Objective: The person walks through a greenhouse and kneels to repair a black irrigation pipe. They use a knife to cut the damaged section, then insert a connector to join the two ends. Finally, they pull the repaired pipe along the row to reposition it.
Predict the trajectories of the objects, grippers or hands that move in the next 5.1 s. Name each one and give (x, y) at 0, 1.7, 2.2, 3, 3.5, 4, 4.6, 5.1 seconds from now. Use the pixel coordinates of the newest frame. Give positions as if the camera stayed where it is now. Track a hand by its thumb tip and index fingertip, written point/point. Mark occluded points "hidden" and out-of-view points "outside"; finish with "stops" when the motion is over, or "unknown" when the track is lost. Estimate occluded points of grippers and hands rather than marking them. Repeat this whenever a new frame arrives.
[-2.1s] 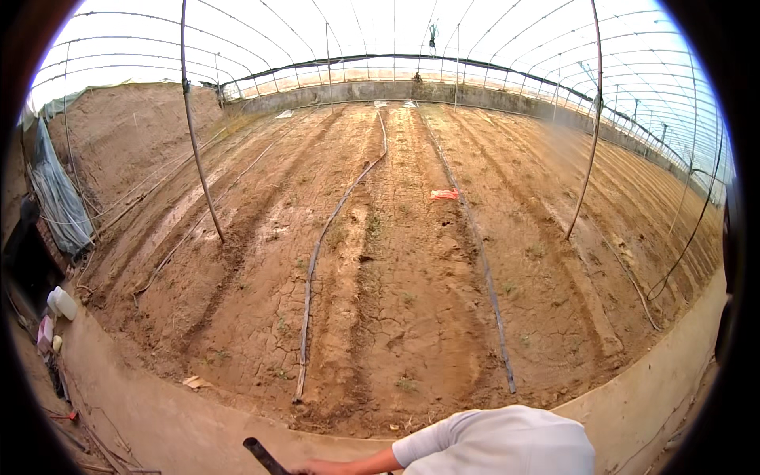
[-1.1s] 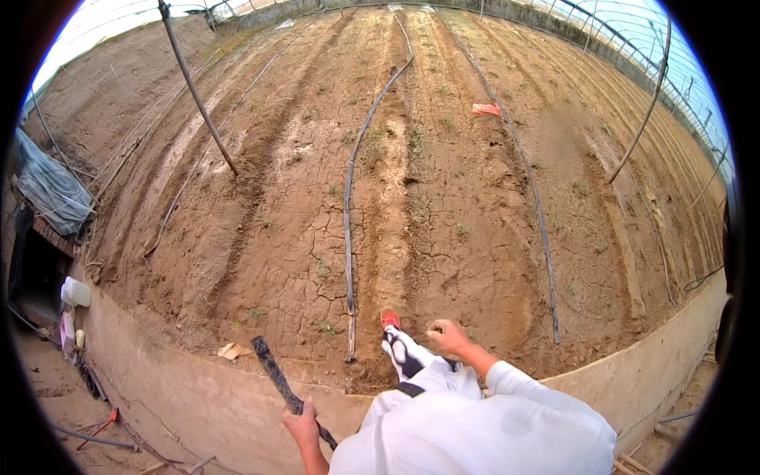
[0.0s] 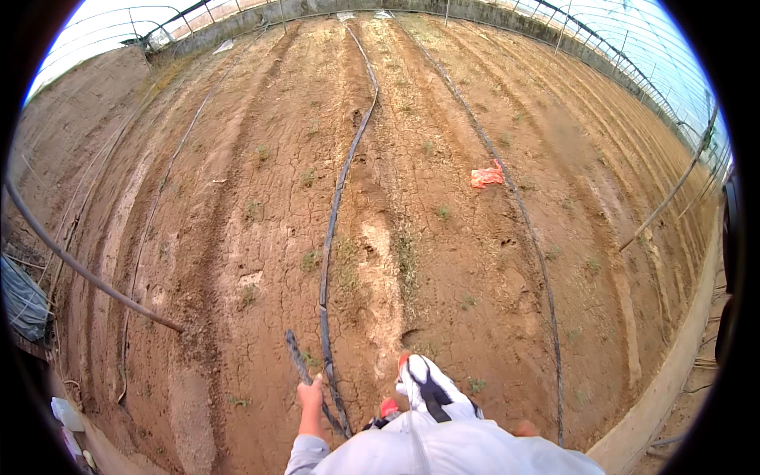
black flat irrigation hose: (302, 368) (304, 99) (319, 54) (321, 50) (324, 25) (322, 32) (331, 11) (331, 16)
left hand: (322, 377)/(319, 387) (313, 101)/(313, 102) (323, 56)/(321, 57) (324, 50)/(323, 51) (328, 26)/(327, 27) (325, 32)/(324, 32) (333, 11)/(333, 11) (334, 16)/(333, 16)
right hand: (509, 430)/(516, 429) (374, 56)/(374, 57) (393, 76)/(396, 79) (353, 23)/(353, 24) (375, 36)/(378, 37) (347, 10)/(347, 11) (372, 22)/(373, 24) (357, 6)/(357, 7)

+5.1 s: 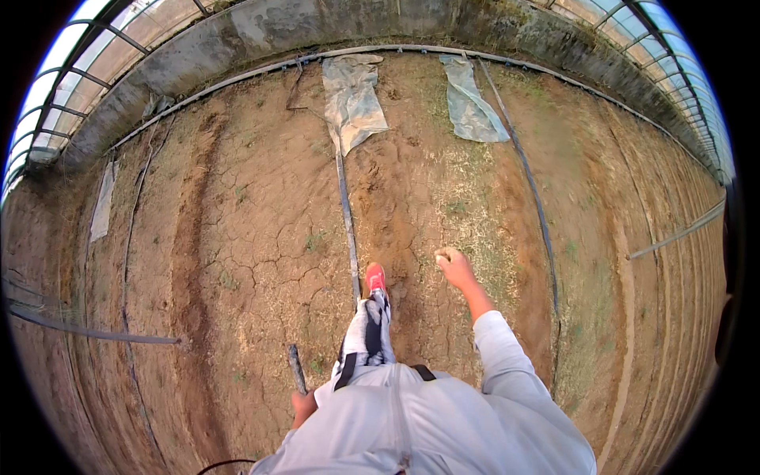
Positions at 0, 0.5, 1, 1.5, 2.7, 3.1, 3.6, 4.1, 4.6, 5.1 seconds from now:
black flat irrigation hose: (298, 374) (289, 194) (306, 146) (311, 106) (321, 71) (338, 59) (335, 57) (320, 73) (321, 87) (324, 96)
left hand: (314, 389)/(310, 397) (298, 205)/(296, 215) (312, 153)/(311, 161) (316, 107)/(313, 112) (330, 66)/(331, 68) (339, 58)/(337, 62) (337, 56)/(334, 58) (322, 67)/(317, 67) (319, 77)/(316, 79) (325, 86)/(323, 90)
right hand: (439, 263)/(439, 258) (467, 270)/(474, 272) (405, 93)/(407, 95) (364, 57)/(366, 59) (348, 15)/(348, 16) (350, 28)/(350, 29) (329, 46)/(330, 47) (330, 58)/(329, 59) (325, 69)/(325, 69) (325, 74)/(327, 72)

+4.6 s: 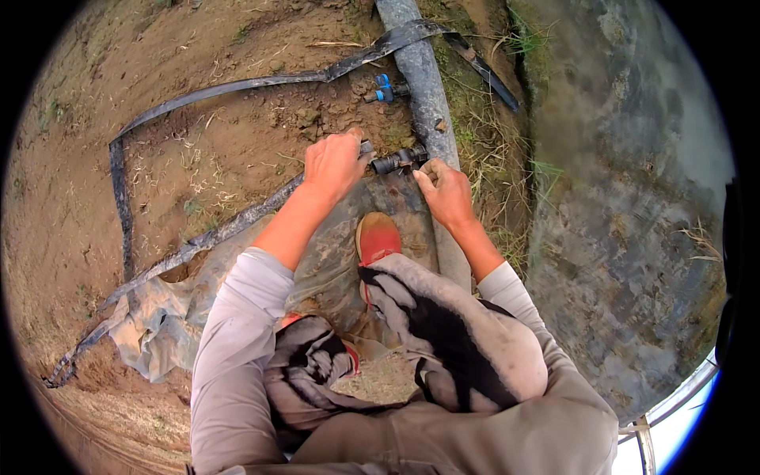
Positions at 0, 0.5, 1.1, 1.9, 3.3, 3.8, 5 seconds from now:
black flat irrigation hose: (279, 199) (248, 216) (250, 204) (236, 215) (258, 211) (259, 211) (277, 208)
left hand: (359, 158)/(351, 143) (325, 184)/(310, 175) (336, 155)/(326, 143) (356, 170)/(343, 153) (346, 184)/(337, 178) (347, 183)/(337, 178) (362, 183)/(358, 163)
right hand: (419, 174)/(426, 173) (400, 170)/(412, 174) (393, 177)/(397, 148) (421, 172)/(423, 146) (405, 177)/(400, 180) (397, 170)/(393, 147) (398, 172)/(397, 151)

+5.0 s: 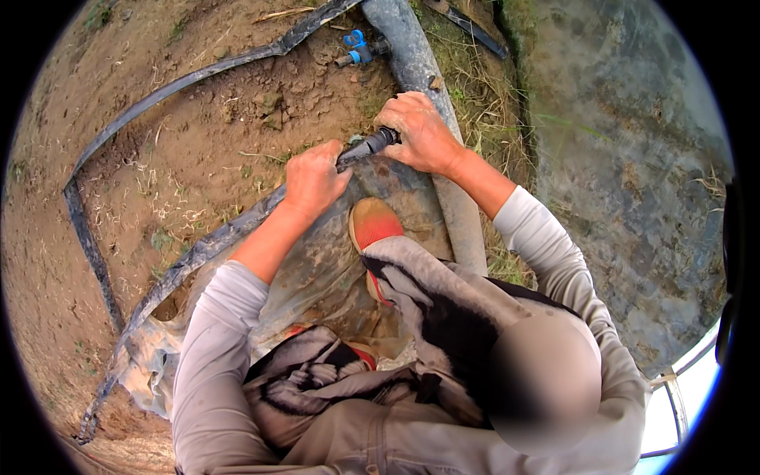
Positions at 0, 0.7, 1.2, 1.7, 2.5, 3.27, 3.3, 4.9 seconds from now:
black flat irrigation hose: (249, 220) (250, 220) (219, 242) (231, 228) (309, 170) (304, 177) (302, 178) (221, 243)
left hand: (346, 170)/(337, 147) (352, 168)/(344, 152) (372, 165)/(354, 162) (363, 160)/(342, 152) (366, 150)/(344, 139) (372, 146)/(360, 149) (370, 144)/(360, 148) (329, 175)/(352, 201)
right hand: (388, 150)/(382, 124) (386, 150)/(382, 124) (383, 146)/(380, 126) (412, 151)/(421, 110) (433, 168)/(459, 142) (432, 171)/(451, 148) (432, 171)/(450, 148) (343, 148)/(349, 177)

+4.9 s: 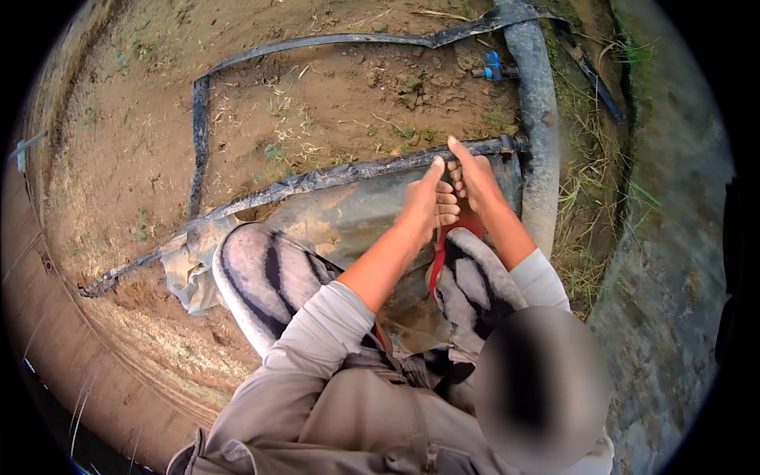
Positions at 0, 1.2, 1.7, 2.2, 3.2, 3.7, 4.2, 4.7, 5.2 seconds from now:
black flat irrigation hose: (327, 178) (327, 178) (380, 169) (435, 153) (390, 167) (403, 160) (398, 165) (319, 177) (403, 159)
left hand: (438, 162)/(448, 191) (435, 164)/(438, 165) (470, 158)/(473, 141) (479, 165)/(469, 162) (395, 175)/(382, 163) (392, 161)/(384, 168) (449, 162)/(438, 167) (489, 158)/(487, 149) (402, 164)/(396, 141)
right hand: (457, 144)/(453, 172) (460, 169)/(464, 177) (532, 148)/(540, 133) (516, 169)/(520, 154) (411, 155)/(416, 171) (456, 146)/(455, 155) (487, 162)/(478, 179) (510, 177)/(504, 182) (506, 141)/(508, 162)

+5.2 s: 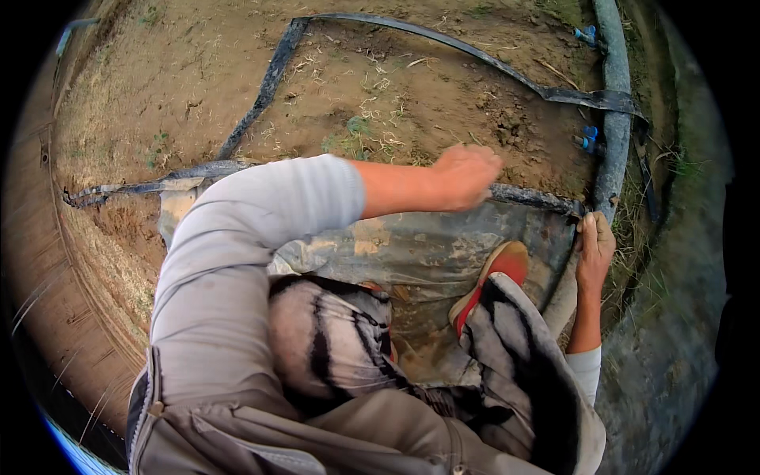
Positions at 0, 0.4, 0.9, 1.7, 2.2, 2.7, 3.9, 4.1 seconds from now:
black flat irrigation hose: (505, 192) (334, 170) (319, 180) (360, 185) (351, 171) (340, 173) (355, 179) (354, 180)
left hand: (489, 195)/(491, 170) (362, 160)/(376, 165) (351, 175)/(364, 164) (405, 188)/(407, 186) (368, 160)/(374, 170) (353, 163)/(372, 171) (372, 172)/(389, 177) (365, 173)/(388, 178)
right hand: (590, 215)/(582, 233) (463, 181)/(463, 166) (368, 191)/(388, 192) (444, 198)/(461, 191) (441, 193)/(463, 188) (444, 194)/(465, 187) (421, 183)/(421, 184) (427, 185)/(422, 184)

